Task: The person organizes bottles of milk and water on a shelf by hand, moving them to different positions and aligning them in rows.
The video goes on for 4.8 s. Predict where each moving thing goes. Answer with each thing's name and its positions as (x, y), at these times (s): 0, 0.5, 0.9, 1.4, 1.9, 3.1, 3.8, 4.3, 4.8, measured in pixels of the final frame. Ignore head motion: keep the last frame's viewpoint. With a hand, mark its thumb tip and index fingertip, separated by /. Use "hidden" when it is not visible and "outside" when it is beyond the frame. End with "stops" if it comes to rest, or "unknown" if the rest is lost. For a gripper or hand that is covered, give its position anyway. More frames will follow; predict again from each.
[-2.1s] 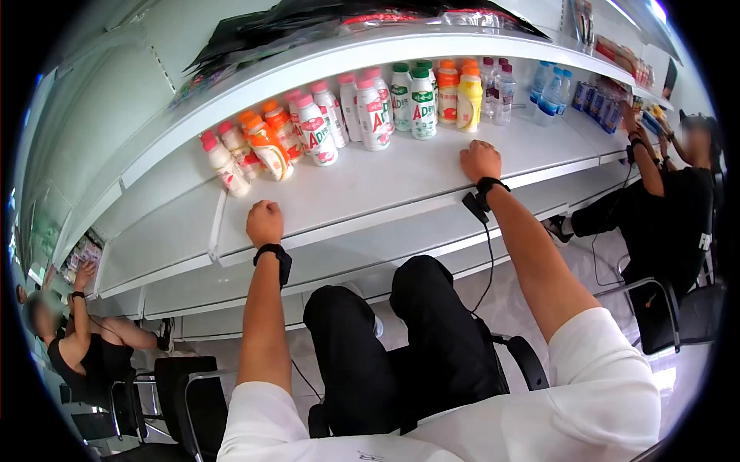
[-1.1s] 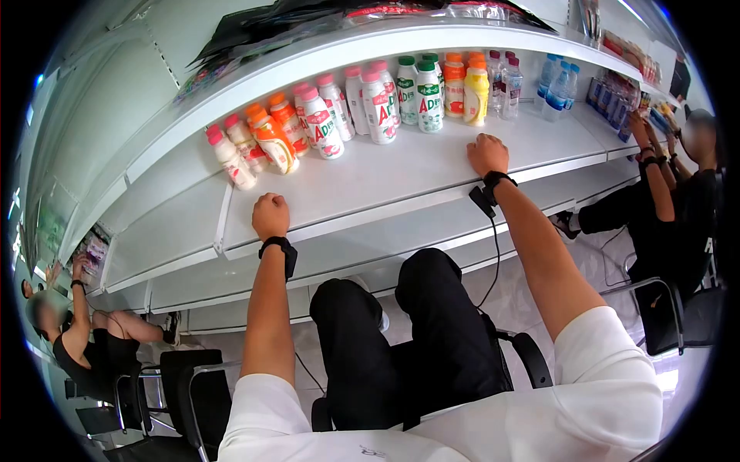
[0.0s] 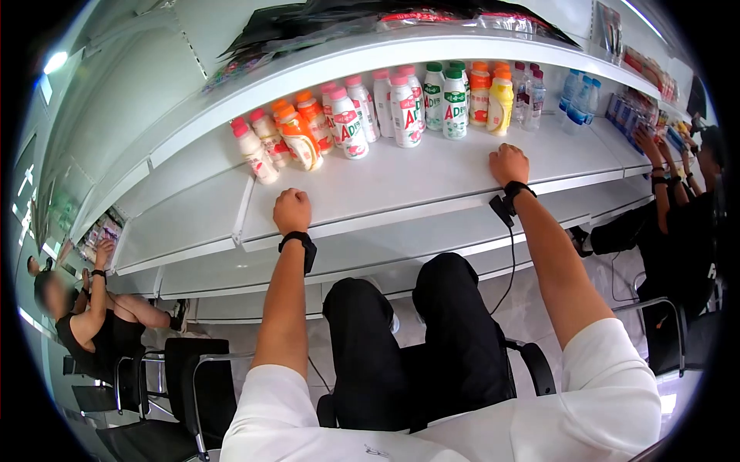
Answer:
left hand: (298, 193)/(299, 196) (299, 193)/(299, 196) (300, 194)/(301, 196) (299, 197)/(298, 195) (302, 196)/(298, 190) (301, 150)/(306, 151) (316, 176)/(314, 175) stops
right hand: (496, 153)/(501, 153) (497, 153)/(502, 154) (499, 154)/(503, 155) (496, 157)/(501, 154) (494, 157)/(500, 155) (449, 145)/(453, 151) stops

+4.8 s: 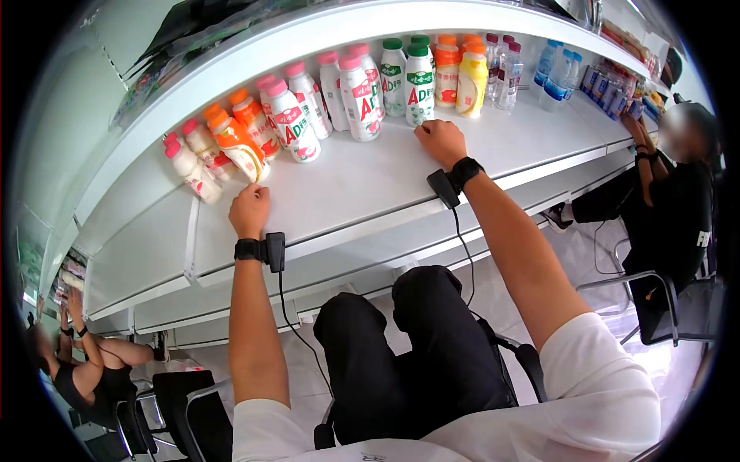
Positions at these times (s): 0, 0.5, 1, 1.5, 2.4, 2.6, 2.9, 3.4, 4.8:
right hand: (420, 131)/(423, 137) (414, 140)/(417, 142) (433, 131)/(428, 136) (432, 134)/(429, 138) (503, 118)/(504, 121) (505, 122)/(505, 124) (487, 133)/(493, 122) (493, 139)/(493, 133) (475, 133)/(479, 127)

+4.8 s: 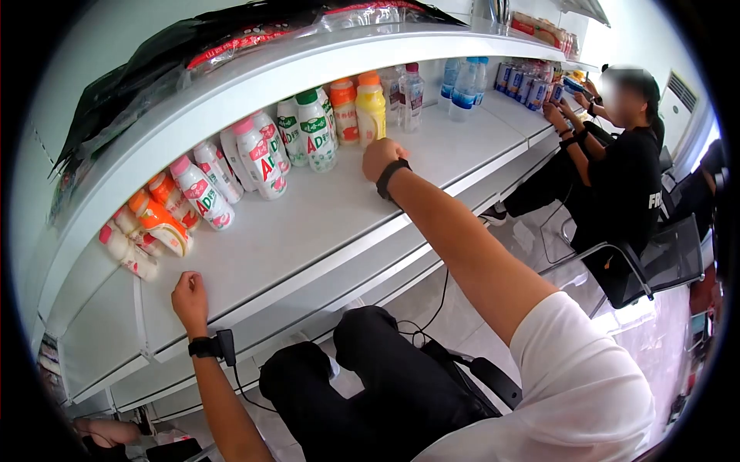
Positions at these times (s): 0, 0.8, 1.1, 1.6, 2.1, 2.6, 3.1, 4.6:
right hand: (383, 165)/(387, 157) (383, 161)/(384, 159) (391, 158)/(396, 158) (406, 134)/(403, 152) (409, 138)/(408, 154) (397, 139)/(397, 154) (402, 136)/(403, 148) (401, 138)/(402, 146)

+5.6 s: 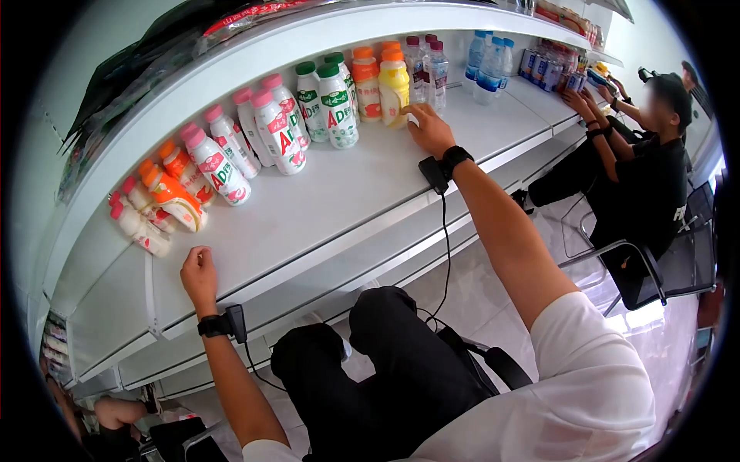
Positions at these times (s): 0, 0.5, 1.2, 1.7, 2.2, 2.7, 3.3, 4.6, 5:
right hand: (411, 123)/(405, 112) (417, 120)/(411, 110) (416, 124)/(404, 112) (414, 123)/(412, 108) (413, 126)/(412, 108) (417, 124)/(410, 105) (413, 126)/(412, 107) (417, 121)/(404, 108) (407, 140)/(403, 116)

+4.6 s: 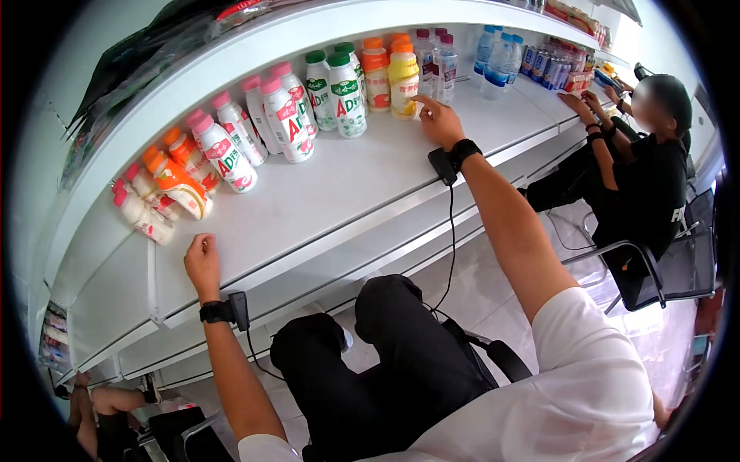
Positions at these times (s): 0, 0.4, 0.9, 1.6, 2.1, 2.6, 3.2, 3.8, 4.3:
left hand: (209, 236)/(210, 237) (210, 237)/(210, 236) (220, 217)/(217, 218) (255, 196)/(245, 180) (247, 191)/(240, 157) (244, 193)/(234, 172) (250, 206)/(247, 199) stops
right hand: (426, 113)/(413, 100) (416, 131)/(411, 107) (409, 134)/(417, 116) (406, 134)/(412, 114) (406, 134)/(413, 114) (406, 133)/(412, 114) (411, 127)/(414, 127) (362, 130)/(360, 99) (363, 132)/(357, 102)

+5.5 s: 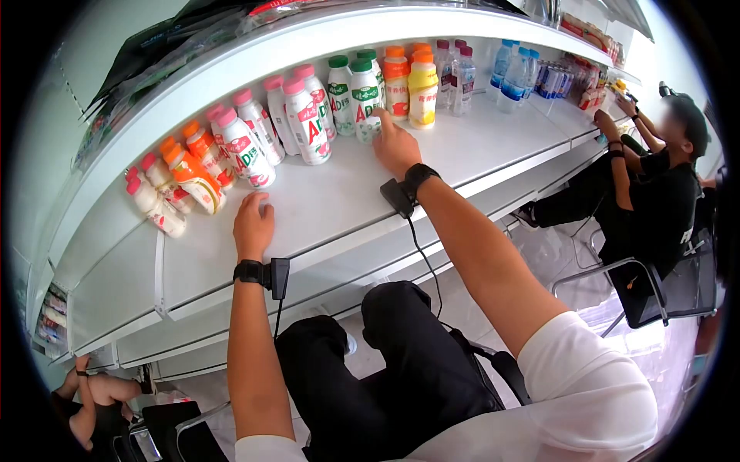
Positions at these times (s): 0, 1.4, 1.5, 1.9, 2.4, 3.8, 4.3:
right hand: (381, 137)/(377, 115) (362, 139)/(389, 108) (363, 137)/(387, 106) (367, 133)/(388, 105) (365, 134)/(385, 111) (361, 141)/(384, 122) (362, 140)/(384, 123)

